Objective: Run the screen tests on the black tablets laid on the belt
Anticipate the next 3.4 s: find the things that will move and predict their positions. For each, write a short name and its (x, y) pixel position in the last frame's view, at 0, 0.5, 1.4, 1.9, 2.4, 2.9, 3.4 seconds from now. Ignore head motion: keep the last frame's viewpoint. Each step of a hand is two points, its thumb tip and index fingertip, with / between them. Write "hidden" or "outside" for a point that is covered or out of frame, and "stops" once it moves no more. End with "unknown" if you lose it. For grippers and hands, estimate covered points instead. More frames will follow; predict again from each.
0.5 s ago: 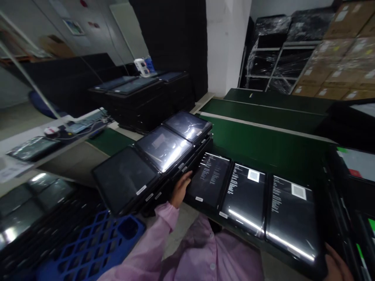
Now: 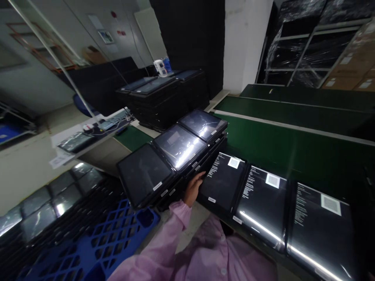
left hand: (201, 180)/(206, 172) (207, 180)/(204, 171) (240, 219)/(245, 204) (221, 169)/(221, 157) (254, 187)/(261, 175) (212, 180)/(215, 167) (217, 175)/(221, 164)

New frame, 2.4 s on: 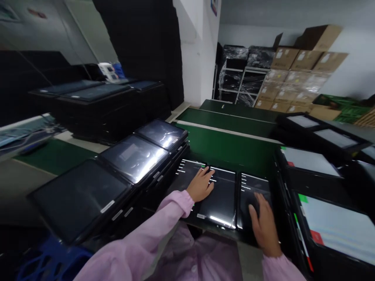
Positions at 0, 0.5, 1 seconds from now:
left hand: (213, 183)/(217, 172) (176, 186)/(178, 173) (181, 180)/(184, 170)
right hand: (251, 207)/(254, 194) (248, 192)/(250, 182) (247, 200)/(249, 190)

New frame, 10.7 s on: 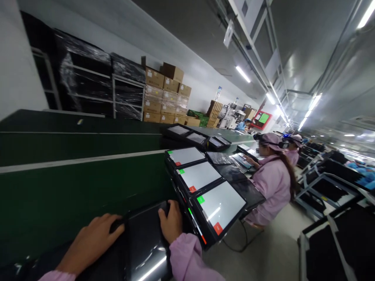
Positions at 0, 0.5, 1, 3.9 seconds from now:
right hand: (163, 211)/(167, 201) (162, 212)/(166, 201) (165, 221)/(170, 207) (175, 247)/(183, 224)

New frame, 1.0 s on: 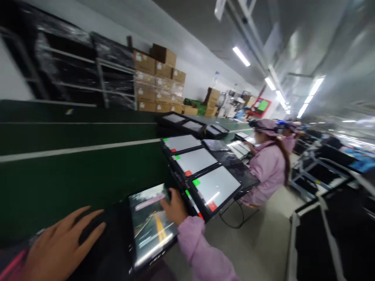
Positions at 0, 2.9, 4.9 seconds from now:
right hand: (166, 200)/(171, 188) (176, 220)/(183, 203) unknown

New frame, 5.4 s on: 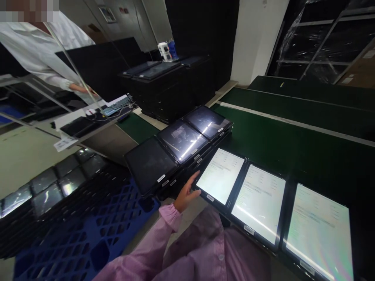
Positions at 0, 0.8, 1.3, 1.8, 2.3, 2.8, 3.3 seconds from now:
left hand: (201, 190)/(199, 171) (206, 178)/(200, 169) (206, 178)/(200, 169) (205, 183)/(201, 173) (236, 234)/(249, 222) (245, 232)/(257, 216) (238, 235)/(249, 216)

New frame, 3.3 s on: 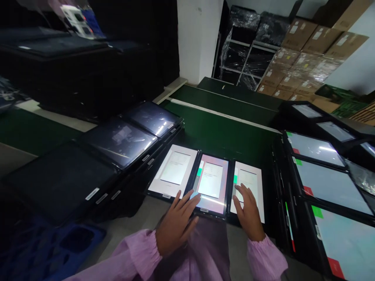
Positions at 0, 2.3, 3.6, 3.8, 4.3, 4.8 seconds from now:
left hand: (195, 217)/(202, 198) (177, 186)/(179, 174) (252, 194)/(261, 188) (251, 194)/(260, 188) (233, 190)/(244, 181) (230, 191)/(241, 182)
right hand: (235, 197)/(235, 186) (270, 202)/(265, 193) (261, 194)/(260, 184) (262, 194)/(261, 184) (263, 197)/(263, 187) (259, 194)/(258, 185)

